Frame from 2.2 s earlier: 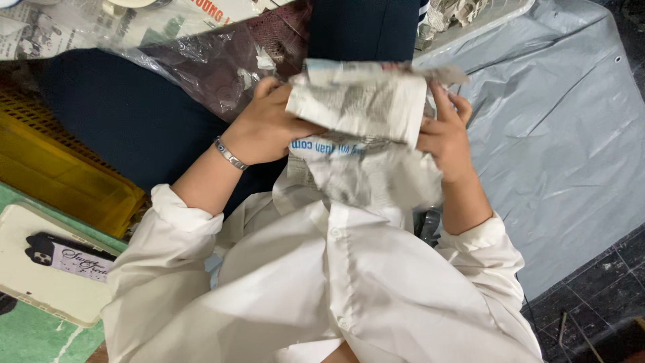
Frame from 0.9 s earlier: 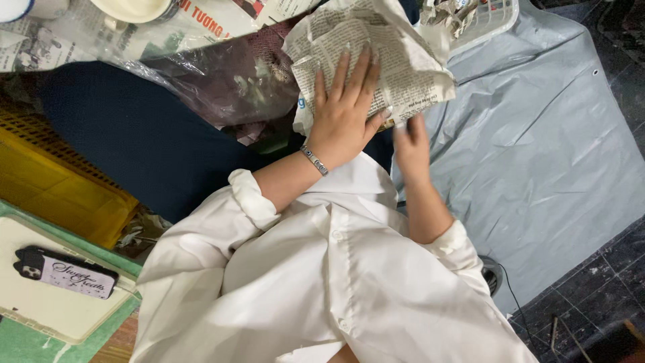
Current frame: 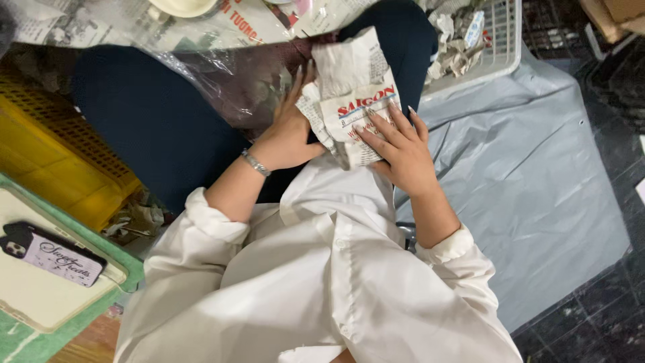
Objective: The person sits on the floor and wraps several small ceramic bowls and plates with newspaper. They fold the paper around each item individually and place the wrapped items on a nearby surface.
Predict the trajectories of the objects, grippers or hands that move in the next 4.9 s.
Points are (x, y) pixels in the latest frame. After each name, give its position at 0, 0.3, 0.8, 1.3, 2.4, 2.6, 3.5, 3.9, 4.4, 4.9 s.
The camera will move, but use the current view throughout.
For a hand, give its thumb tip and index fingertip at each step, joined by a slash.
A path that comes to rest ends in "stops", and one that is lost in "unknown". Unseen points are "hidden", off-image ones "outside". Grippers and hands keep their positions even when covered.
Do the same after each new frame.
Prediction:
newspaper sheet with red SAIGON headline: (353, 99) (358, 101) (356, 110) (213, 116) (129, 31) (126, 35) (138, 26) (141, 48) stops
cream mug with dark blue pattern: (184, 5) (184, 5) (184, 5) (184, 5) outside outside outside outside (124, 10) (124, 10)
left hand: (331, 140)/(329, 86) (332, 126)/(305, 71) (317, 127)/(299, 72) (216, 124)/(191, 70) (134, 34)/(112, 28) (130, 42)/(107, 35) (143, 27)/(144, 23) (145, 38)/(132, 21) (136, 25)/(130, 9) (114, 10)/outside
right hand: (365, 171)/(360, 132) (379, 140)/(385, 113) (375, 119)/(376, 101) (254, 115)/(232, 106) (207, 33)/(202, 21) (213, 29)/(210, 18) (201, 37)/(183, 22) (196, 47)/(157, 6) unknown

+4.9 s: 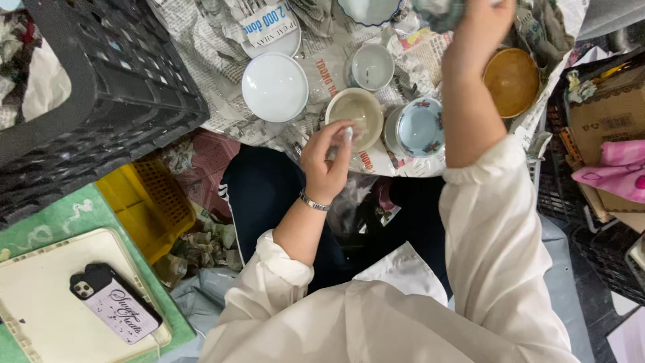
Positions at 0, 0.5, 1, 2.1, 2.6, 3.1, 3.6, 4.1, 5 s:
newspaper sheet with blue patch and colour photo: (438, 12) (331, 59) (287, 55) (303, 46) (325, 55) (406, 92) (480, 237) (513, 322) (479, 287)
pale blue scalloped bowl: (369, 8) (369, 8) (380, 9) (521, 17) (521, 33) (521, 33) hidden hidden hidden
left hand: (350, 135)/(349, 117) (325, 87)/(312, 68) (295, 85)/(262, 69) (299, 72)/(278, 54) (315, 79)/(299, 56) (328, 90)/(336, 76) (435, 234)/(443, 202) (478, 290)/(507, 282) (455, 283)/(459, 240)
right hand: outside (378, 140)/(378, 78) (405, 42)/(396, 38) (495, 56)/(500, 55) (435, 28)/outside (450, 111)/(461, 92) (549, 240)/(567, 231) (607, 354)/(639, 345) (519, 279)/(497, 266)

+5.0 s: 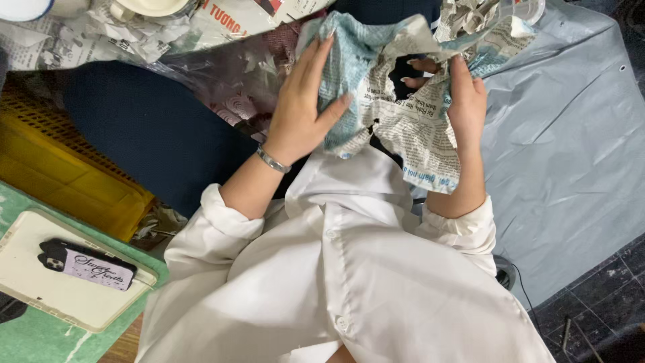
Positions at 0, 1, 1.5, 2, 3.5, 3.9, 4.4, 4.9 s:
newspaper sheet with blue patch and colour photo: (398, 96) (429, 92) (391, 120) (390, 148) (392, 91) (383, 120) (386, 96) (365, 98)
left hand: (355, 103)/(327, 40) (371, 185)/(383, 145) (350, 133)/(355, 105) (320, 116)/(335, 106) (360, 79)/(371, 50) (395, 94)/(412, 37) (374, 161)/(383, 150) (353, 161)/(359, 137)
right hand: (459, 62)/(430, 59) (457, 78)/(468, 64) (394, 99)/(413, 57) (436, 80)/(446, 55) (357, 121)/(361, 94) (424, 157)/(410, 78) (417, 83)/(429, 64) (394, 114)/(370, 94)

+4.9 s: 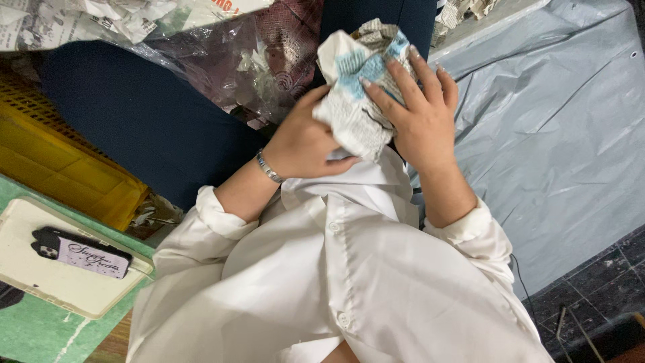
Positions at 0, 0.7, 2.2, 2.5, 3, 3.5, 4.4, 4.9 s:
newspaper sheet with blue patch and colour photo: (363, 89) (379, 67) (160, 61) (81, 36) (96, 28) (113, 50) (84, 67) (84, 67)
left hand: (350, 155)/(357, 129) (371, 125)/(365, 72) (170, 67)/(156, 44) (83, 52)/(96, 43) (113, 40)/(95, 43) (150, 57)/(76, 27) (135, 81)/(93, 75) outside
right hand: (393, 105)/(368, 85) (394, 104)/(420, 61) (229, 63)/outside (151, 35)/(109, 10) (160, 24)/(145, 9) (133, 27)/(113, 24) (82, 20)/outside outside

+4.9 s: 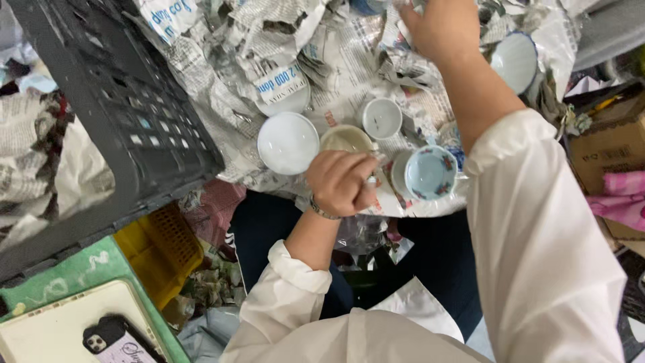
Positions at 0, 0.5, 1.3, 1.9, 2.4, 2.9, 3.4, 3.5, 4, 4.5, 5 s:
crumpled newspaper wrapping with blue text box: (413, 20) (423, 38) (419, 153) (426, 161) (418, 164) (396, 171) (419, 176) (406, 172) (398, 175) (382, 168) (402, 173)
left hand: (370, 174)/(373, 159) (366, 163)/(372, 151) (409, 184)/(381, 140) (426, 188)/(403, 142) (377, 156)/(396, 146) (371, 150)/(395, 140) (387, 153)/(406, 142) (375, 147)/(401, 138) (371, 152)/(388, 140) (370, 163)/(387, 151) (379, 154)/(396, 142)
right hand: (401, 10)/outside (435, 24)/(449, 15) (425, 191)/(434, 162) (437, 178)/(435, 159) (438, 203)/(453, 195) (433, 176)/(447, 155) (426, 171)/(437, 161) (442, 177)/(450, 170) (479, 245)/(460, 221) (492, 153)/(501, 141) (433, 176)/(450, 154)

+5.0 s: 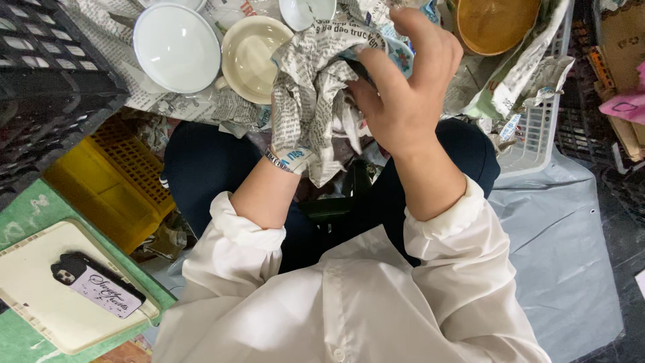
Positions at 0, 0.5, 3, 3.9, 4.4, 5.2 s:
crumpled newspaper wrapping with blue text box: (322, 89) (327, 86) (274, 72) (418, 267) (431, 262) (427, 255)
left hand: (299, 63)/(321, 43) (305, 60)/(330, 38) (276, 83)/(283, 80) (416, 239)/(406, 221) (427, 237)/(455, 231) (438, 234)/(459, 232)
right hand: (359, 89)/(365, 56) (362, 70)/(360, 51) outside/(430, 6) (447, 274)/(447, 267) (445, 293)/(450, 274) (475, 260)/(506, 247)

